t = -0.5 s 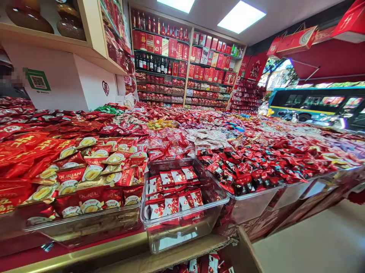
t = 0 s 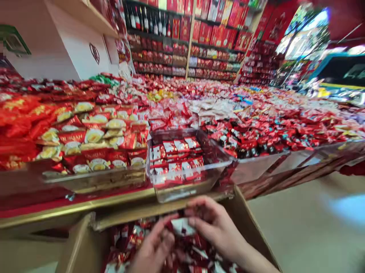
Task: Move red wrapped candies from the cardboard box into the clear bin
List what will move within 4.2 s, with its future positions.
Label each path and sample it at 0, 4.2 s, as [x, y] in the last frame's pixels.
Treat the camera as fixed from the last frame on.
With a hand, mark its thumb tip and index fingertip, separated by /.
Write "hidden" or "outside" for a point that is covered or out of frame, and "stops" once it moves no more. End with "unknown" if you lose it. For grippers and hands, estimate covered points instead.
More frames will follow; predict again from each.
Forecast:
right hand: [190, 223]/[188, 211] [169, 238]/[179, 243]

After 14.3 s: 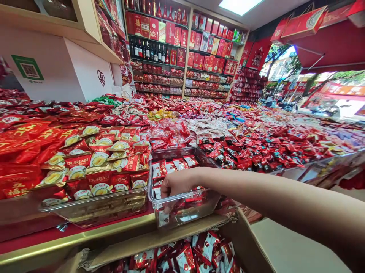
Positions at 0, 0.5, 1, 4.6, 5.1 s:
right hand: [166, 219]/[165, 210] [166, 203]/[167, 199] outside/[171, 261] [170, 194]/[172, 189] outside/[190, 264]

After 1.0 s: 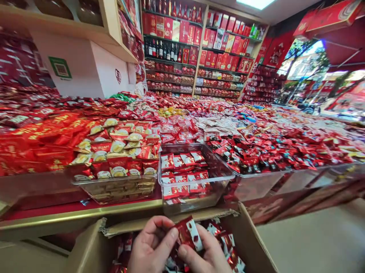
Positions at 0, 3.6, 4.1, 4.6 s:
right hand: [179, 254]/[175, 236] [177, 181]/[179, 178] outside/[191, 247] [204, 255]/[196, 245]

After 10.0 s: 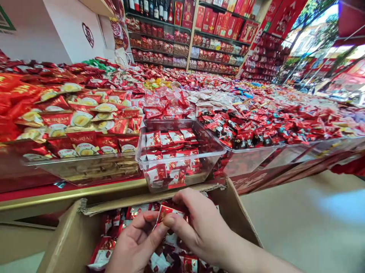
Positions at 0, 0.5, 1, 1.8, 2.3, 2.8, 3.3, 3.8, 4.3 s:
red and white wrapped candy: [169, 217] [166, 227] [205, 121] [186, 141] hidden hidden hidden hidden hidden
right hand: [170, 215]/[180, 215] [178, 210]/[181, 229] [220, 129]/[214, 132] [194, 141]/[188, 140] [187, 158]/[178, 157] [178, 170]/[177, 168] [184, 148]/[183, 152] [184, 250]/[185, 231] [180, 232]/[181, 230]

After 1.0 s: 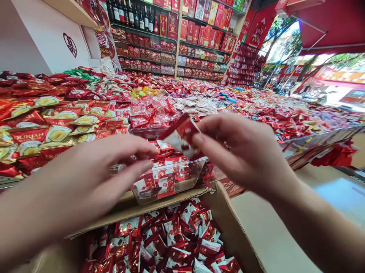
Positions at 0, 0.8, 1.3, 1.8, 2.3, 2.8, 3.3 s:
red and white wrapped candy: [182, 136] [173, 151] hidden hidden hidden hidden hidden
left hand: [154, 171]/[159, 163] [175, 161]/[168, 169] [172, 166]/[167, 175] [160, 185]/[159, 184] [157, 173]/[162, 176] unknown
right hand: [195, 143]/[191, 144] [181, 150]/[176, 150] [175, 168]/[167, 168] [166, 181]/[165, 179] [171, 159]/[171, 163] [178, 266]/[178, 245] [173, 247]/[173, 244]

